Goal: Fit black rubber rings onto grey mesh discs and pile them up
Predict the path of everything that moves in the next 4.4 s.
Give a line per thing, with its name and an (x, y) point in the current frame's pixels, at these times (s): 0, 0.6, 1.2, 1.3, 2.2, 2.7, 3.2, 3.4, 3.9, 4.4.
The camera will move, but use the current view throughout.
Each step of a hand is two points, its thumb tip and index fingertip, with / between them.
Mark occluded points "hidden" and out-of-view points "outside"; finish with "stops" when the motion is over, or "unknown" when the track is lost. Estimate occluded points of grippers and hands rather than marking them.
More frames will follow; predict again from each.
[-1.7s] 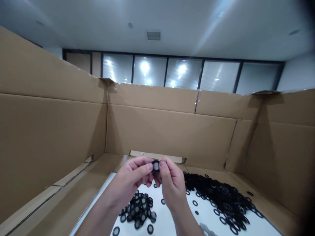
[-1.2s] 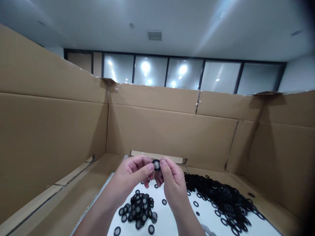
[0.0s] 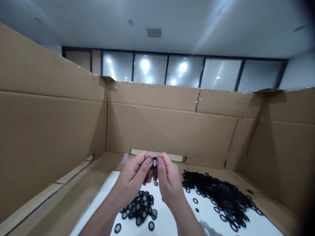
left hand: (151, 158)/(153, 170) (154, 160)/(152, 174) (151, 159)/(146, 175) (151, 160)/(146, 176) (151, 155)/(149, 171) (150, 164)/(149, 172) (150, 160)/(143, 175) (151, 160)/(148, 176) (153, 162)/(150, 175) (156, 166)/(152, 169)
right hand: (160, 158)/(156, 172) (162, 159)/(159, 173) (159, 160)/(160, 177) (159, 160)/(159, 177) (159, 159)/(154, 173) (161, 157)/(160, 173) (157, 161)/(158, 178) (160, 161)/(156, 178) (161, 160)/(158, 175) (161, 158)/(158, 170)

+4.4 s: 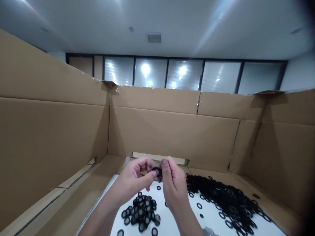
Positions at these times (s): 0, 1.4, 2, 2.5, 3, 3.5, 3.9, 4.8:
black rubber ring with grey mesh disc: (157, 172) (156, 166) (162, 167) (159, 167) (158, 170) (155, 170) stops
left hand: (159, 170)/(155, 173) (155, 167)/(157, 172) (155, 170)/(158, 171) (154, 167)/(155, 171) (156, 171)/(155, 173) (156, 170)/(153, 172) (157, 173)/(149, 178) (157, 170)/(156, 173)
right hand: (164, 161)/(161, 174) (160, 171)/(160, 164) (163, 168)/(167, 174) (161, 169)/(162, 174) (161, 169)/(165, 177) (159, 171)/(164, 180) (159, 169)/(161, 178) (157, 176)/(149, 165)

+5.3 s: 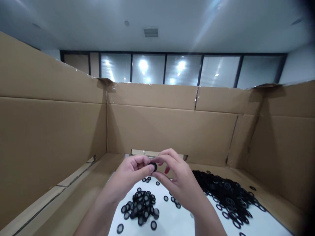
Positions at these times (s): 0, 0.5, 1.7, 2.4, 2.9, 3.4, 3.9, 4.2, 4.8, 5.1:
black rubber ring with grey mesh disc: (153, 167) (156, 164) (152, 163) (156, 160) (153, 163) (154, 162) (150, 163) (149, 166) (152, 168) (153, 165)
left hand: (155, 166)/(150, 171) (152, 159)/(152, 176) (148, 157)/(145, 172) (150, 157)/(148, 175) (150, 158)/(149, 173) (150, 158)/(148, 174) (153, 162)/(150, 165) (152, 165)/(152, 167) (156, 167)/(156, 170) (155, 164)/(154, 168)
right hand: (155, 171)/(153, 164) (159, 158)/(162, 175) (157, 158)/(155, 176) (162, 155)/(160, 172) (158, 159)/(157, 175) (160, 158)/(158, 174) (157, 159)/(155, 167) (152, 173)/(143, 159) (153, 173)/(155, 167) (154, 171)/(151, 163)

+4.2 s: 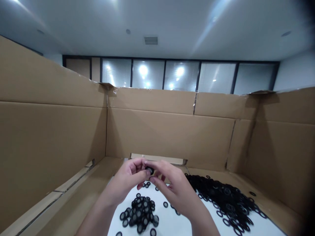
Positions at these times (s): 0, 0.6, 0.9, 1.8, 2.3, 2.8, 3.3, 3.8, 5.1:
black rubber ring with grey mesh disc: (150, 171) (153, 173) (153, 170) (155, 168) (152, 165) (153, 166) (155, 166) (146, 169) (158, 167)
left hand: (153, 170)/(153, 172) (157, 172)/(156, 174) (156, 169)/(154, 173) (151, 164)/(160, 168) (149, 159)/(155, 168) (151, 158)/(157, 167) (154, 162)/(153, 169) (142, 160)/(140, 176) (153, 170)/(151, 188)
right hand: (153, 178)/(144, 164) (154, 178)/(155, 172) (154, 176)/(152, 168) (155, 173)/(153, 163) (151, 171)/(150, 163) (152, 169)/(149, 162) (159, 162)/(159, 170) (151, 171)/(151, 152) (162, 169)/(159, 186)

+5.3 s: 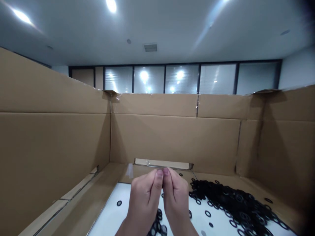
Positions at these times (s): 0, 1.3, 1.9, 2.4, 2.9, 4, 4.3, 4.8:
black rubber ring with grey mesh disc: (162, 173) (161, 179) (160, 185) (162, 180) stops
left hand: (158, 176)/(158, 197) (156, 171)/(157, 189) (149, 175)/(157, 189) (154, 177)/(155, 196) (155, 175)/(156, 192) (163, 177)/(159, 182) (163, 178)/(161, 181) (164, 178)/(161, 181)
right hand: (167, 176)/(166, 194) (169, 175)/(168, 190) (161, 185)/(162, 198) (165, 179)/(165, 195) (164, 176)/(165, 193) (161, 182)/(158, 171) (161, 182)/(159, 174) (160, 182)/(160, 171)

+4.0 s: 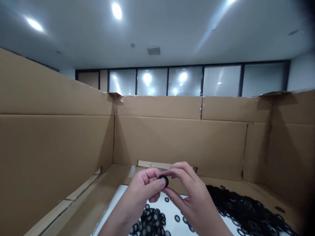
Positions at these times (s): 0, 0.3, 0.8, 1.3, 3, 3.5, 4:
black rubber ring: hidden hidden hidden hidden (186, 198) (179, 197) (181, 193)
left hand: (168, 180)/(164, 184) (169, 181)/(166, 184) (169, 181)/(166, 183) (167, 180)/(163, 183) (185, 203)/(179, 212) (178, 199)/(174, 207) (178, 194)/(174, 202)
right hand: (167, 184)/(163, 173) (166, 184)/(164, 177) (165, 185)/(165, 174) (167, 185)/(170, 170) (185, 192)/(187, 201) unknown

